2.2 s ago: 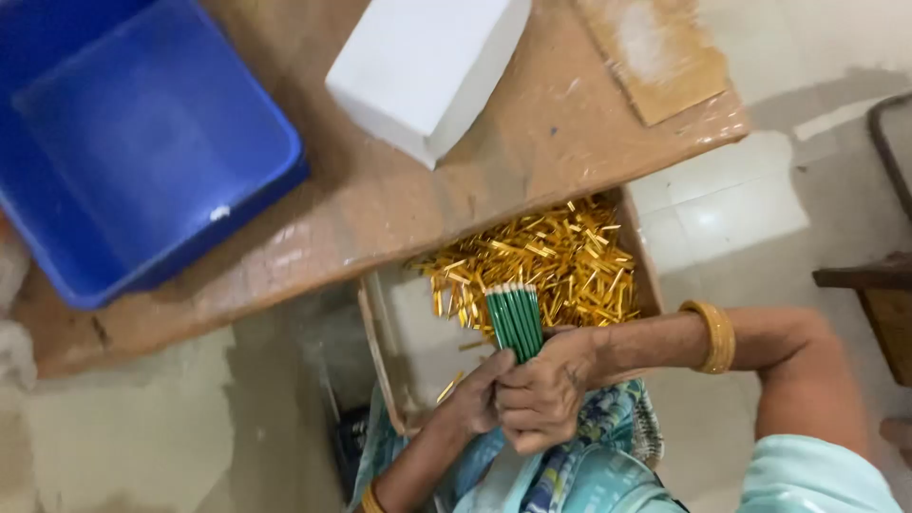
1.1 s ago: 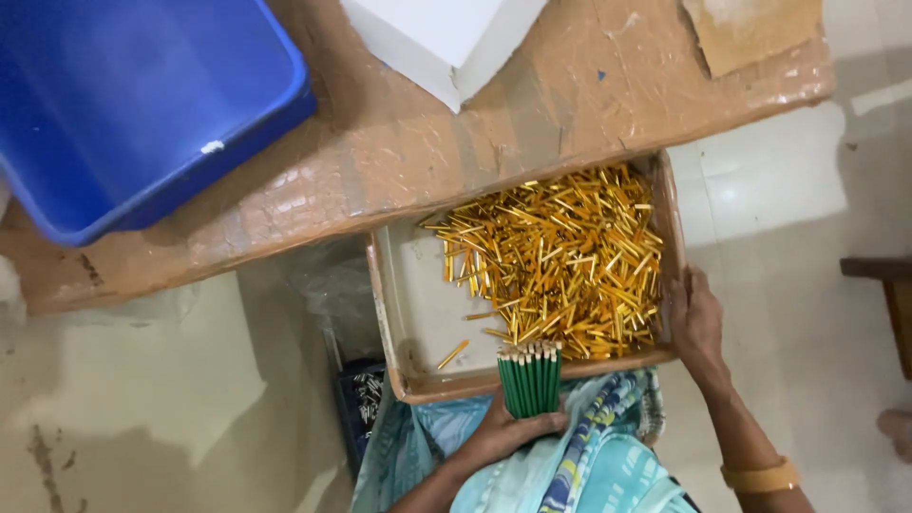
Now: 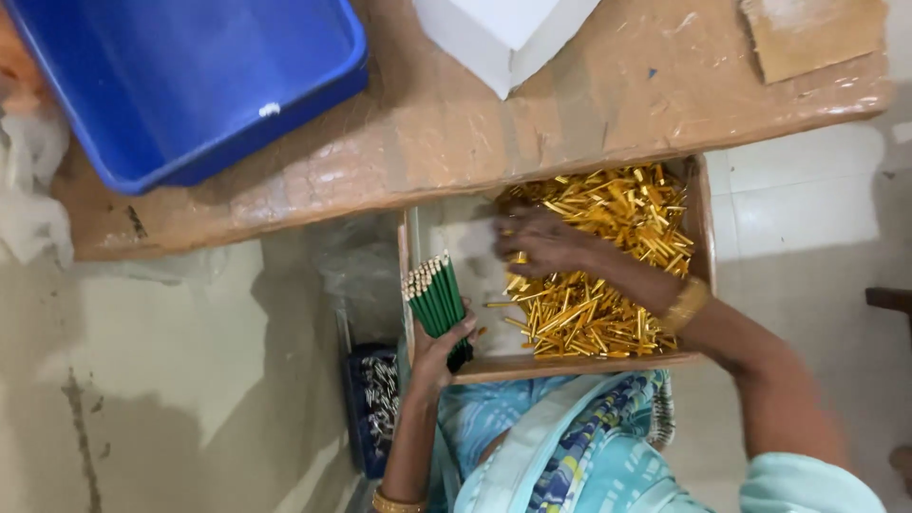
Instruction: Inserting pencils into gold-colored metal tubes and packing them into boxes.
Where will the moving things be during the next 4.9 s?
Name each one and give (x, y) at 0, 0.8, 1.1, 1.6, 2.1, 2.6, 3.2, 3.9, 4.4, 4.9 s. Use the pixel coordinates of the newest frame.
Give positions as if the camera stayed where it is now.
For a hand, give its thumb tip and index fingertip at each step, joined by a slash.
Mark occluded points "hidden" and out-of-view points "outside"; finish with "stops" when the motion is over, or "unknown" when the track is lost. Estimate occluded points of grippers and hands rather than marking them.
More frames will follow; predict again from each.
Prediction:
bundle of green pencils: (440, 306) (440, 308) (451, 308) (442, 310) (468, 311) (467, 309) (434, 306) (453, 312) (481, 313) (441, 306)
gold metal tube: hidden hidden hidden (537, 240) (525, 256) (527, 269) hidden hidden hidden hidden
gold metal tube: hidden hidden hidden hidden hidden hidden hidden (523, 259) (488, 258) hidden
left hand: (469, 322)/(462, 302) (477, 322)/(469, 311) (482, 321)/(476, 321) (477, 326)/(468, 313) (499, 338)/(493, 312) (499, 335)/(492, 319) (471, 322)/(463, 306) (484, 341)/(477, 313) (489, 335)/(476, 314) (474, 322)/(453, 301)
right hand: (512, 272)/(509, 258) (552, 286)/(539, 266) (505, 266)/(505, 244) (537, 249)/(536, 245) (530, 249)/(526, 258) (526, 267)/(525, 272) (501, 272)/(488, 239) (527, 248)/(521, 257) (508, 233)/(507, 223) (512, 221)/(511, 211)

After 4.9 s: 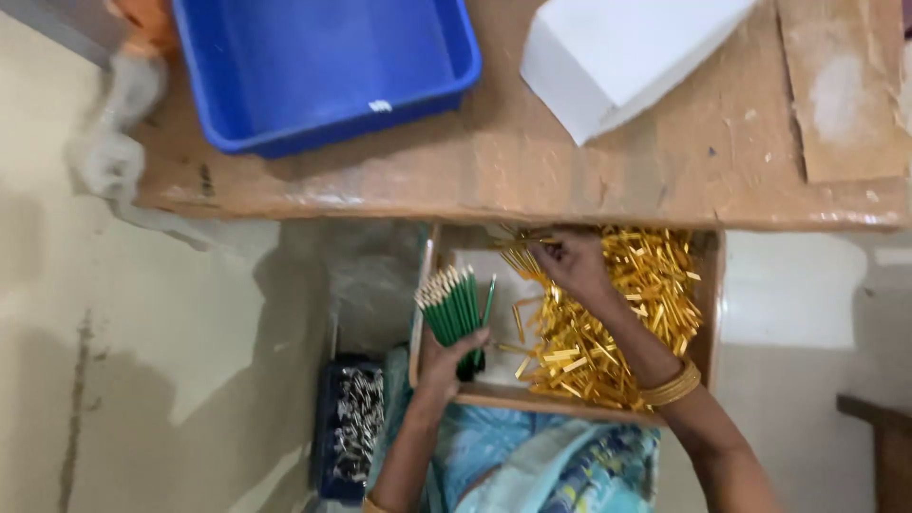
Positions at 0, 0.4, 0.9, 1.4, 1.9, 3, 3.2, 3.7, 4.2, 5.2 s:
bundle of green pencils: (453, 313) (460, 312) (468, 313) (463, 333) (456, 319) (448, 333) (460, 323) (465, 328) (476, 337) (464, 322)
gold metal tube: (539, 241) (542, 275) (549, 284) (492, 275) (492, 275) (492, 275) (492, 275) (492, 275) hidden hidden
left hand: (484, 335)/(465, 311) (492, 334)/(490, 322) (500, 337)/(497, 323) (483, 352)/(478, 344) (487, 339)/(484, 325) (484, 349)/(476, 334) (492, 346)/(489, 336) (498, 354)/(492, 339) (486, 351)/(475, 334) (500, 345)/(490, 329)
right hand: (534, 246)/(534, 237) (554, 262)/(538, 270) (559, 271)/(550, 279) (508, 261)/(507, 258) (538, 263)/(532, 267) (514, 245)/(514, 233) (537, 265)/(526, 269) (548, 275)/(539, 285) (509, 270)/(514, 261) (533, 286)/(529, 288)

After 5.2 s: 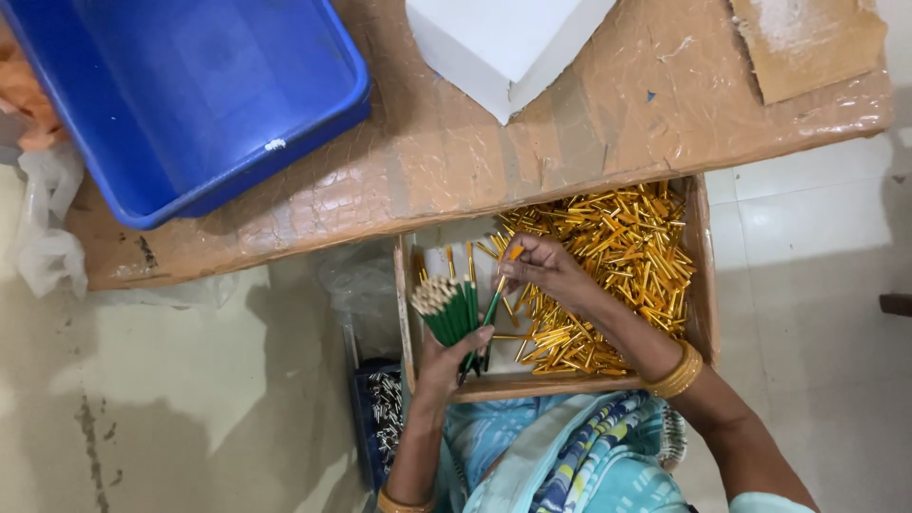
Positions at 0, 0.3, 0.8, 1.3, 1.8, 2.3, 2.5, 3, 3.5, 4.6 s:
bundle of green pencils: (447, 315) (464, 330) (437, 314) (458, 317) (452, 319) (446, 311) (447, 310) (470, 315) (435, 321) (450, 311)
left hand: (488, 331)/(476, 316) (483, 339)/(466, 322) (473, 329)/(469, 316) (489, 327)/(483, 319) (482, 335)/(474, 331) (483, 325)/(480, 310) (481, 324)/(478, 312) (474, 323)/(463, 305) (467, 343)/(461, 329) (479, 327)/(483, 315)
right hand: (506, 265)/(504, 268) (485, 277)/(499, 276) (514, 250)/(507, 256) (502, 268)/(502, 278) (514, 237)/(510, 230) (530, 247)/(521, 251) (528, 251)/(523, 258) (497, 244)/(514, 242) (520, 235)/(508, 224) (526, 257)/(516, 262)

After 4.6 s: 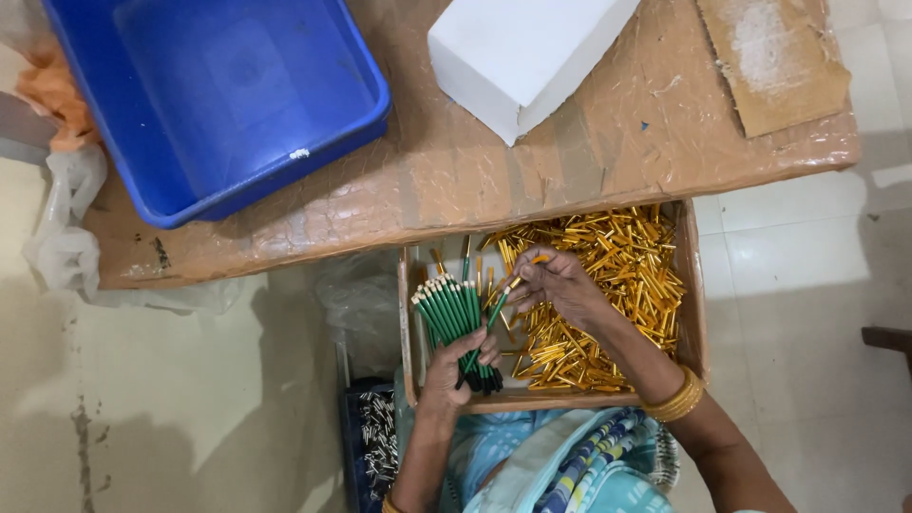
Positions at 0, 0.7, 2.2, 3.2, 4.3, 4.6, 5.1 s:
bundle of green pencils: (453, 319) (439, 336) (438, 334) (447, 331) (456, 340) (458, 351) (440, 329)
left hand: (481, 334)/(484, 323) (470, 344)/(464, 341) (467, 347)/(461, 339) (458, 331)/(443, 314) (488, 348)/(479, 338) (478, 352)/(464, 337) (477, 341)/(472, 326)
right hand: (527, 266)/(517, 271) (496, 253)/(482, 233) (513, 247)/(507, 244) (488, 295)/(492, 291) (507, 295)/(506, 300) (505, 267)/(501, 257) (508, 270)/(503, 265)

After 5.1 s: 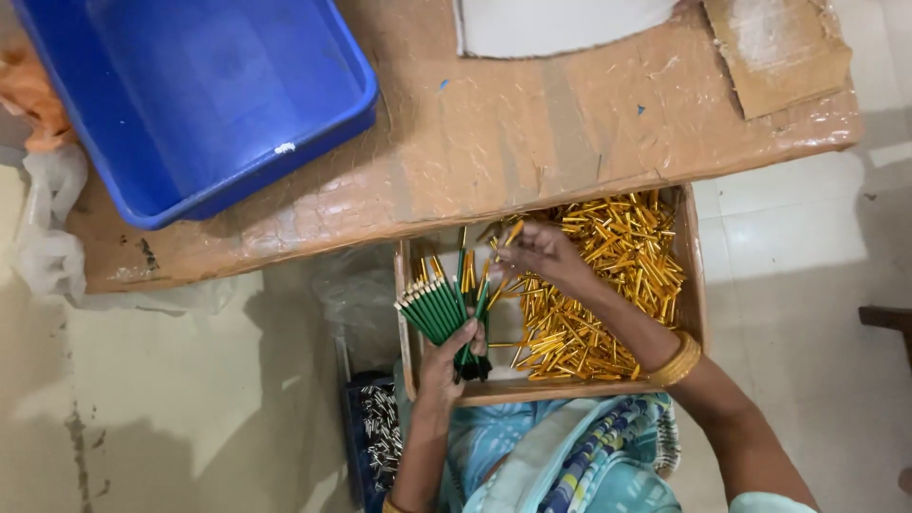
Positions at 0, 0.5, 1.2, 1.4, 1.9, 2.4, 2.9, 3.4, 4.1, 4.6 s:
bundle of green pencils: (437, 315) (454, 318) (435, 318) (430, 315) (441, 320) (433, 328) (434, 322) (473, 340) (432, 322) (444, 324)
gold metal tube: (509, 239) (511, 264) hidden hidden hidden hidden hidden hidden hidden hidden
gold metal tube: hidden hidden hidden (499, 232) (493, 271) hidden hidden hidden hidden hidden
gold metal tube: hidden hidden hidden hidden hidden hidden hidden hidden (504, 241) (502, 275)
left hand: (475, 326)/(470, 311) (490, 322)/(481, 313) (471, 327)/(464, 315) (464, 326)/(462, 314) (474, 325)/(469, 319) (466, 335)/(462, 329) (467, 333)/(467, 320) (483, 340)/(474, 325) (467, 331)/(463, 317) (480, 327)/(471, 313)
right hand: (506, 253)/(501, 249) (507, 273)/(505, 276) (497, 236)/(493, 233) (491, 243)/(485, 236) (491, 271)/(492, 277) (494, 255)/(492, 254) (506, 259)/(500, 261) (502, 277)/(501, 283) (498, 249)/(497, 243) (502, 266)/(502, 271)

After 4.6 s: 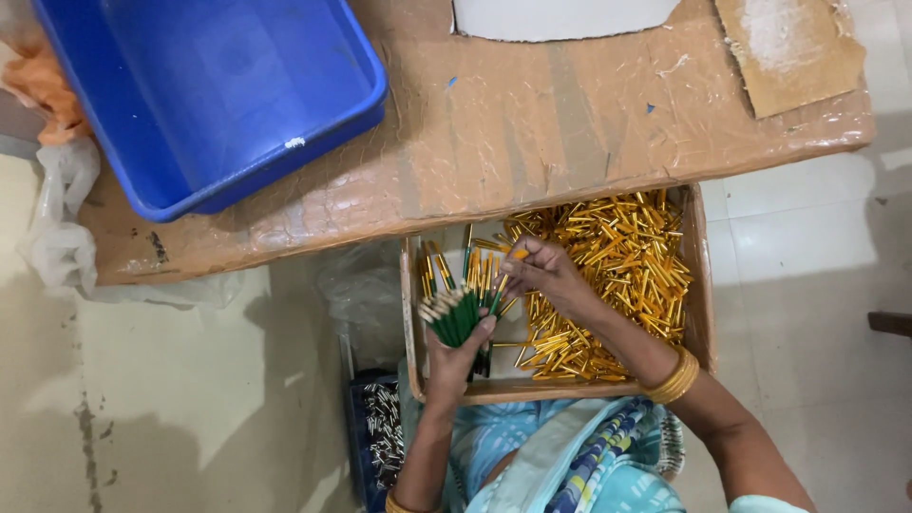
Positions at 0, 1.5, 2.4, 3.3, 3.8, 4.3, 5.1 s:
bundle of green pencils: (453, 318) (459, 332) (450, 319) (439, 325) (436, 301) (439, 304) (447, 288)
gold metal tube: hidden hidden hidden hidden (513, 237) outside hidden
left hand: (489, 321)/(480, 308) (474, 332)/(461, 325) (481, 336)/(481, 319) (467, 335)/(464, 327) (466, 312)/(460, 309) (467, 314)/(465, 300) (479, 299)/(473, 282)
right hand: (512, 260)/(511, 265) (477, 264)/(487, 262) (516, 253)/(508, 264) (509, 241)/(512, 248) (506, 260)/(503, 253) outside (518, 302)/(515, 307)

